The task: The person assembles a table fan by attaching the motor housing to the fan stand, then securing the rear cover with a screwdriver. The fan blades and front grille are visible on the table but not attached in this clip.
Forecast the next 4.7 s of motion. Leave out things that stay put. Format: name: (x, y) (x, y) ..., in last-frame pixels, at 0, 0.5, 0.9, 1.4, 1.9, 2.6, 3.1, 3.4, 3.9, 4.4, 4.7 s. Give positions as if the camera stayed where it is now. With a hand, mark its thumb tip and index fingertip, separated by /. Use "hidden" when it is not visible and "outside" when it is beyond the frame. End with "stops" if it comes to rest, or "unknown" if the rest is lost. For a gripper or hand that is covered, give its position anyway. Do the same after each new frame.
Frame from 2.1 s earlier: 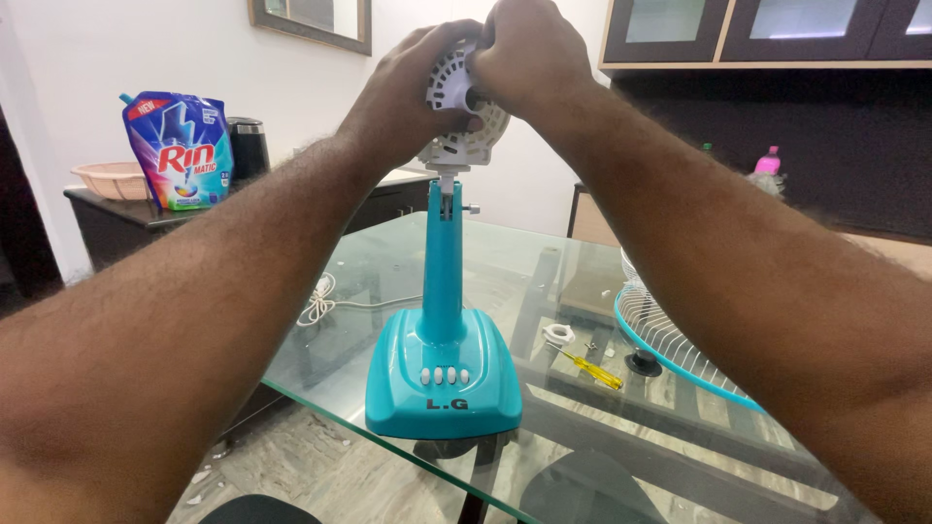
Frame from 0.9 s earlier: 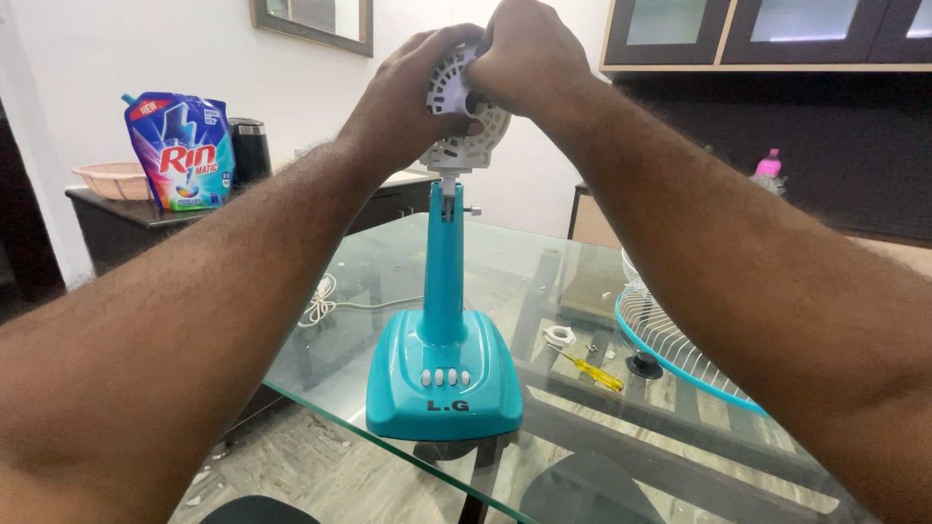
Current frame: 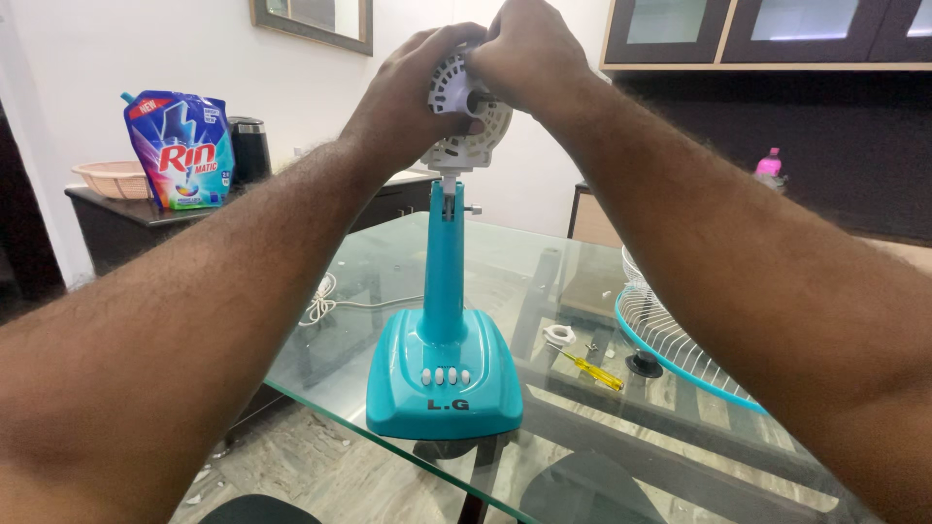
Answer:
yellow-handled screwdriver: (590, 370) (590, 370) (590, 370) (585, 367) (565, 280) (543, 75) (540, 76) (542, 76) (538, 73) (537, 62) (532, 59)
right hand: (478, 63)/(499, 60) (471, 61)/(492, 61) (539, 183)/(555, 189) (585, 375)/(600, 363) (572, 283)/(572, 288) (541, 85)/(543, 57) (533, 89)/(535, 61) (530, 89)/(531, 61) (528, 90)/(529, 59) (527, 75)/(534, 53) (516, 72)/(535, 57)

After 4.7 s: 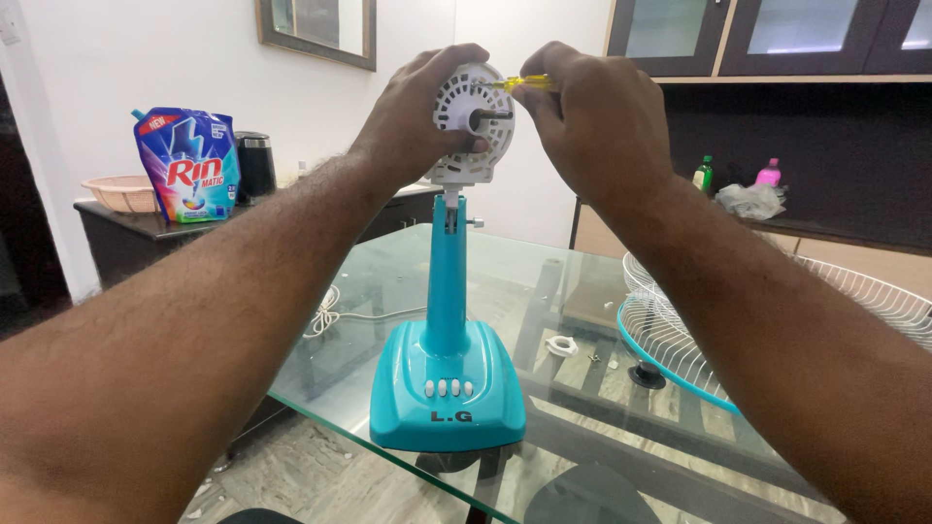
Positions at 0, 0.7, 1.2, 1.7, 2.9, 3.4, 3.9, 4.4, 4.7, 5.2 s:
left hand: (484, 143)/(486, 59) (492, 121)/(475, 58) (451, 99)/(454, 53) (451, 98)/(454, 66) (458, 101)/(453, 76) stops
right hand: (515, 91)/(534, 77) (525, 88)/(533, 69) (523, 91)/(532, 70) (520, 86)/(530, 68) (521, 84)/(527, 74) (524, 84)/(537, 59) (527, 86)/(536, 54) (521, 83)/(539, 56) (521, 72)/(540, 71) (519, 82)/(534, 62)

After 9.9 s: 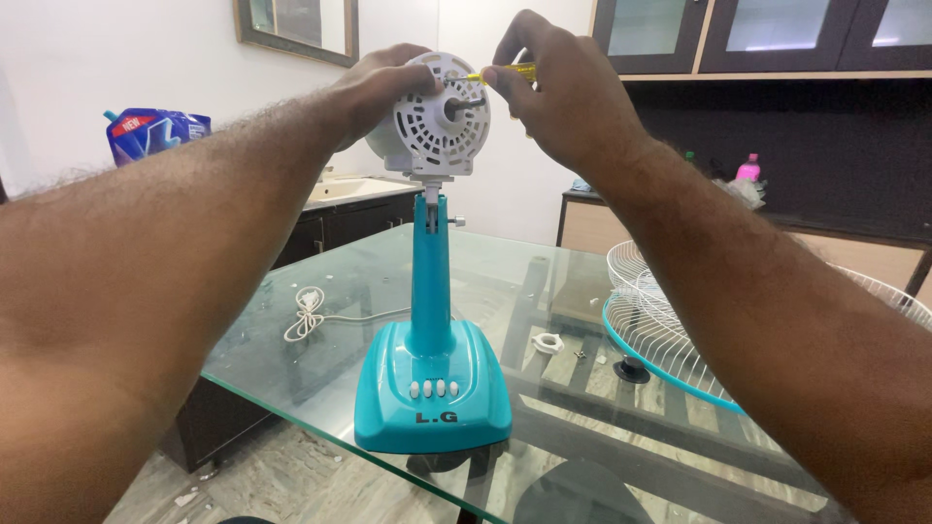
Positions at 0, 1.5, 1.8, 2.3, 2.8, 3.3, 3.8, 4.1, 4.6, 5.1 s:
left hand: (432, 91)/(434, 63) (429, 82)/(435, 88) (432, 86)/(433, 88) (433, 84)/(433, 83) (434, 87)/(432, 82) (436, 85)/(435, 75) (437, 93)/(432, 72) (435, 92)/(436, 79) stops
right hand: (489, 74)/(509, 61) (486, 68)/(505, 54) (491, 61)/(501, 50) (489, 58)/(511, 46) (486, 66)/(502, 50) (491, 73)/(505, 63) (496, 72)/(506, 60) (489, 73)/(498, 58) (490, 59)/(511, 79) (484, 67)/(497, 57)

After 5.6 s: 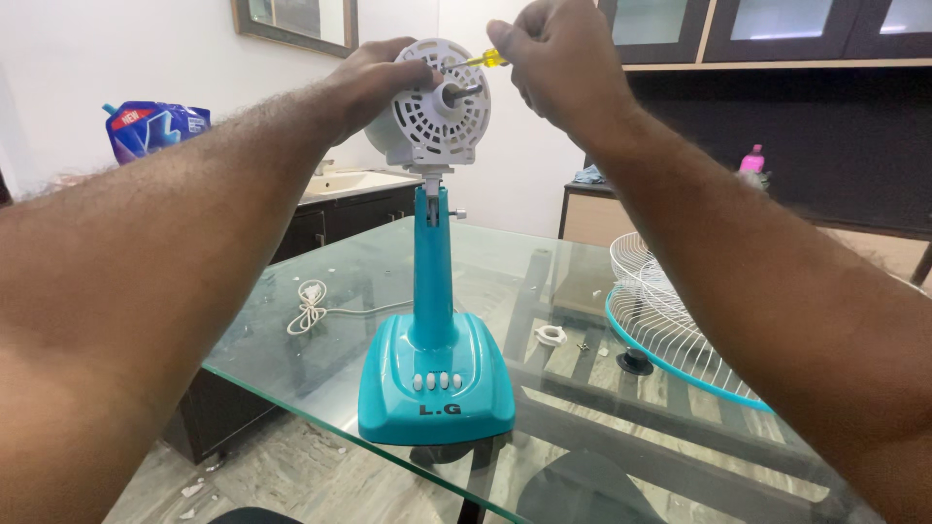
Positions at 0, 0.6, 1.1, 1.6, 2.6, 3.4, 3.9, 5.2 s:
yellow-handled screwdriver: (495, 57) (478, 94) (468, 107) (463, 99) (463, 92) (443, 105) (441, 88) (451, 69)
left hand: (431, 80)/(432, 73) (428, 38)/(438, 51) (422, 27)/(438, 71) (421, 23)/(442, 77) (423, 27)/(447, 79) (433, 31)/(444, 84) (431, 30)/(440, 82) (423, 28)/(435, 77)
right hand: (495, 33)/(509, 54) (475, 89)/(488, 80) (455, 110)/(469, 101) (435, 102)/(455, 89) (442, 94)/(468, 76) (438, 106)/(457, 100) (440, 73)/(456, 76) (457, 41)/(471, 52)

